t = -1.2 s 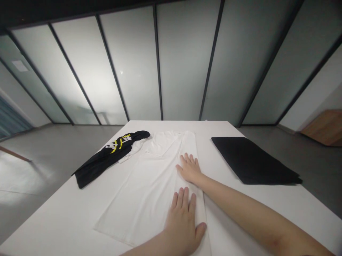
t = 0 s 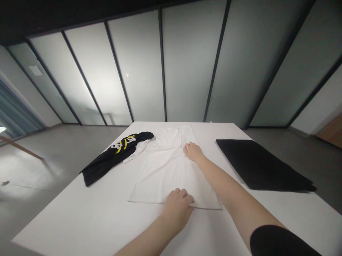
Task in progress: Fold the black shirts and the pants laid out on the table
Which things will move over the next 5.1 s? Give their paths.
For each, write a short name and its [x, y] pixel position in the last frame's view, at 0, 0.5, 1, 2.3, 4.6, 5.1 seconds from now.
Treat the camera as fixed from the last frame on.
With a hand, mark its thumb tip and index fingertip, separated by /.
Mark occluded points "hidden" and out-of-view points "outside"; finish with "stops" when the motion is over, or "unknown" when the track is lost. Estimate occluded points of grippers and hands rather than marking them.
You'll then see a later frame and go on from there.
white T-shirt: [172, 161] [171, 160] [174, 156] [184, 178] [186, 184] [186, 183]
left hand: [191, 207]/[192, 204] [190, 207]/[193, 206] [189, 204]/[190, 194] [163, 174]/[162, 169] [155, 152]/[157, 153] [154, 147]/[154, 149]
right hand: [184, 149]/[185, 148] [181, 151]/[184, 147] [185, 149]/[187, 145] [198, 169]/[197, 163] unknown

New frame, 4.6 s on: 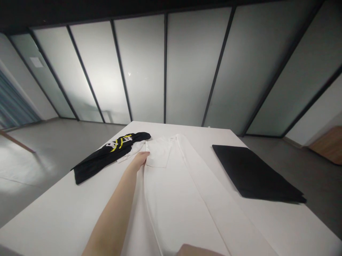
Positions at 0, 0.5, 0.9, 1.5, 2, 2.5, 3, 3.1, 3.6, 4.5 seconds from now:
white T-shirt: [179, 188] [179, 187] [174, 185] [181, 186] [180, 186] [180, 185] [182, 186] [182, 185] [182, 185] [182, 182]
left hand: [150, 153]/[152, 155] [150, 149]/[150, 151] [138, 144]/[137, 149] [155, 160]/[160, 154] [152, 157]/[153, 150] [150, 158]/[150, 155] [165, 161]/[167, 161] [165, 161]/[167, 161] [164, 157]/[165, 158] [177, 167]/[170, 156]

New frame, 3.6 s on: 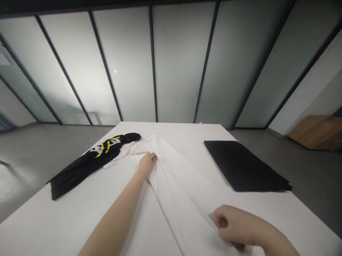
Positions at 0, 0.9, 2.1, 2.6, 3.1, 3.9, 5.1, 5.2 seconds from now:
white T-shirt: [175, 187] [175, 183] [173, 179] [174, 180] [170, 173] [168, 174] [169, 181] [172, 183]
left hand: [155, 158]/[157, 159] [169, 167]/[162, 157] [166, 158]/[160, 148] [168, 157]/[158, 152] [169, 155]/[162, 148] [165, 192]/[160, 177] [168, 252]/[168, 205] outside/[169, 209]
right hand: [228, 241]/[223, 234] [221, 241]/[215, 234] [185, 212]/[177, 204] [167, 251]/[157, 223] unknown

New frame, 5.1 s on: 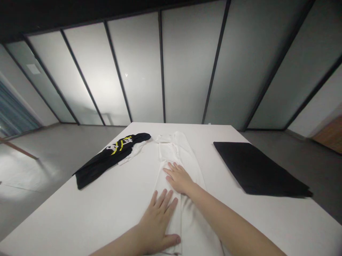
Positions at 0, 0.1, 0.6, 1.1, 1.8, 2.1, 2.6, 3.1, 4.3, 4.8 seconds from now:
white T-shirt: [179, 179] [181, 181] [183, 190] [178, 185] [176, 201] [176, 201] [178, 200] [175, 216] [179, 218] [183, 218]
left hand: [179, 243]/[178, 201] [176, 249]/[179, 204] [156, 236]/[164, 214] [175, 188]/[171, 174] [149, 225]/[155, 203] [162, 196]/[162, 189] [176, 174]/[177, 167] [169, 194]/[172, 180] [188, 180]/[186, 182] [188, 180]/[190, 178]
right hand: [167, 177]/[164, 169] [169, 179]/[166, 170] [173, 180]/[168, 179] [176, 161]/[176, 154] [169, 187]/[170, 180] [172, 185]/[170, 174] [180, 178]/[177, 171] [173, 190]/[171, 177] [203, 162]/[204, 165] [205, 154]/[201, 159]

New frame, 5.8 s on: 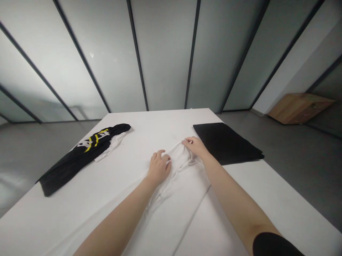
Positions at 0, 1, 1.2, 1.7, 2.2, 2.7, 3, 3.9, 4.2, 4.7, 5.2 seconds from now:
white T-shirt: [163, 199] [161, 205] [160, 208] [154, 210] [150, 203] [154, 179] [153, 176] [156, 178] [162, 164] [163, 163] [163, 159]
left hand: [169, 162]/[171, 160] [186, 179]/[175, 158] [184, 178]/[175, 159] [170, 197]/[162, 176] [164, 186]/[156, 171] [163, 164]/[153, 155] [156, 184]/[150, 169] [156, 211]/[159, 194] [160, 192]/[161, 178] stops
right hand: [183, 142]/[184, 143] [174, 156]/[173, 150] [174, 157]/[172, 150] [173, 174]/[170, 163] [164, 172]/[165, 160] [158, 149]/[157, 142] [159, 144]/[156, 137] [157, 170]/[157, 158] [159, 153]/[159, 148] [156, 152]/[160, 146] [155, 150]/[159, 142]

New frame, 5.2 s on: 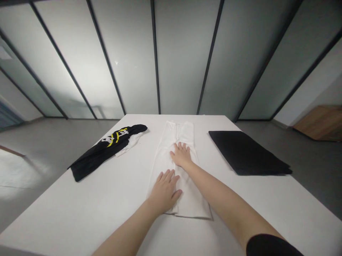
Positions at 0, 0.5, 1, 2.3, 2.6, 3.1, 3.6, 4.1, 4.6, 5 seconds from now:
white T-shirt: [180, 161] [176, 151] [176, 147] [179, 162] [180, 162] [182, 161] [182, 161] [182, 161] [182, 163] [179, 173]
left hand: [180, 191]/[179, 178] [181, 191]/[179, 176] [176, 189]/[178, 177] [173, 191]/[177, 182] [178, 199]/[177, 180] [178, 193]/[176, 178] [171, 190]/[174, 180] [159, 174]/[161, 168] [163, 181]/[167, 172] [165, 179]/[162, 181]
right hand: [171, 152]/[175, 144] [169, 145]/[171, 138] [169, 142]/[171, 136] [178, 179]/[182, 166] [183, 172]/[184, 161] [194, 163]/[193, 155] [182, 177]/[177, 167] [182, 176]/[177, 168] [183, 179]/[177, 169] [180, 185]/[175, 182]

